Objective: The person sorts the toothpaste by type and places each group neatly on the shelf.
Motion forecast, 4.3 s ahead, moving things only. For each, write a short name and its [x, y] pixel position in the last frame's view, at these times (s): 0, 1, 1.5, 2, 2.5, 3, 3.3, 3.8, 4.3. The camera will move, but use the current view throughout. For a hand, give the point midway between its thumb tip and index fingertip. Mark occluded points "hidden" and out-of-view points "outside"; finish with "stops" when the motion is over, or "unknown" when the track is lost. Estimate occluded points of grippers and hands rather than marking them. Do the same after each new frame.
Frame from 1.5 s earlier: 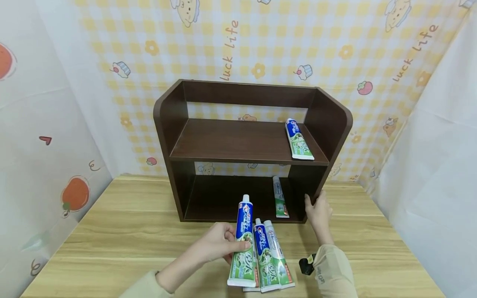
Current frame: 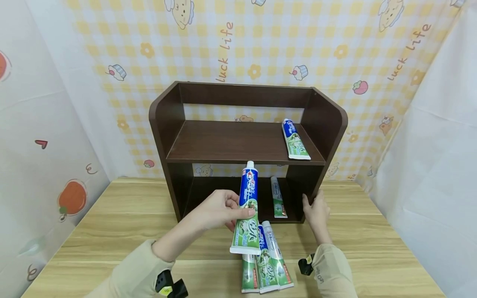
blue and green toothpaste tube: [247, 209] [251, 166] [253, 145] [251, 138] stops
left hand: [246, 213] [250, 170] [250, 147] [248, 138] [248, 137] [242, 137] [241, 138] [238, 151] [239, 174]

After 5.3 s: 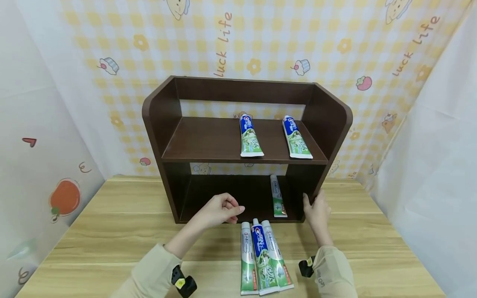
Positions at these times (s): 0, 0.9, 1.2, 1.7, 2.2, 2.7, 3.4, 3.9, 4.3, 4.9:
silver and green toothpaste tube: [247, 258] [247, 258] [247, 258] [248, 258] [248, 258] [249, 257] [246, 252] [245, 241] [245, 228] [246, 216]
left hand: [238, 210] [241, 235] [243, 243] [243, 254] [247, 258] [251, 264] [245, 259] [243, 247] [243, 234] [244, 221]

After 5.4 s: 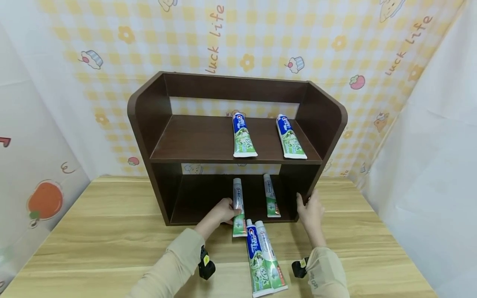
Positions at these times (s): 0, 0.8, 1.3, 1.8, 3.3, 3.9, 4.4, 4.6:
silver and green toothpaste tube: [238, 208] [238, 198] [240, 196] [240, 196] [235, 202] stops
left hand: [236, 211] [235, 196] [235, 199] [233, 200] [242, 233] [249, 246] [255, 253] [259, 262]

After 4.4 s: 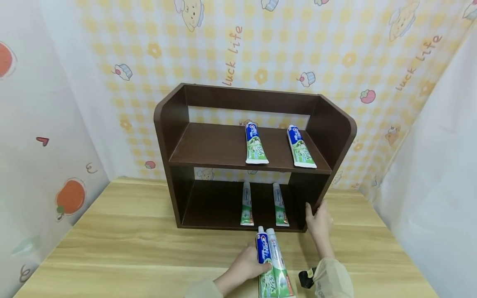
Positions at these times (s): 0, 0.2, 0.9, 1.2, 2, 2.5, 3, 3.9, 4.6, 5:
blue and green toothpaste tube: [265, 263] [265, 262] [265, 258] [263, 259] [256, 255] [253, 252] [249, 249] [244, 240] [236, 231] [231, 222]
left hand: [263, 260] [267, 269] [267, 266] [263, 266] [255, 261] [252, 259] [248, 256] [243, 245] [235, 231] [229, 220]

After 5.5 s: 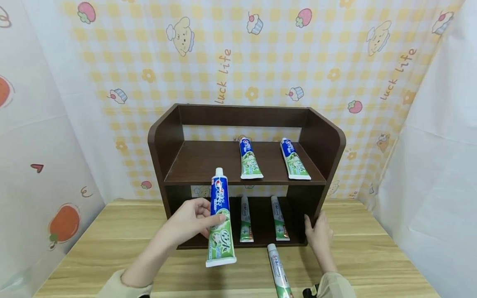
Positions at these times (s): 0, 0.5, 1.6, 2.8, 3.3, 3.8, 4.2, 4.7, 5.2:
blue and green toothpaste tube: [220, 219] [214, 196] [206, 158] [203, 158] stops
left hand: [218, 217] [211, 195] [201, 157] [195, 153] [198, 147] [208, 171] [225, 198] [250, 229] [259, 245]

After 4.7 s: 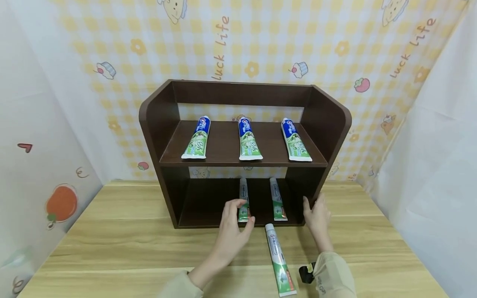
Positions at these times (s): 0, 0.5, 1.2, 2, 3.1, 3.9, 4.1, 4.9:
silver and green toothpaste tube: [279, 259] [279, 259] [279, 259] [278, 259] [276, 259] [259, 246] [253, 241] [221, 209]
left hand: [248, 210] [257, 226] [267, 242] [274, 250] [278, 262] [262, 247] [255, 242] [222, 212]

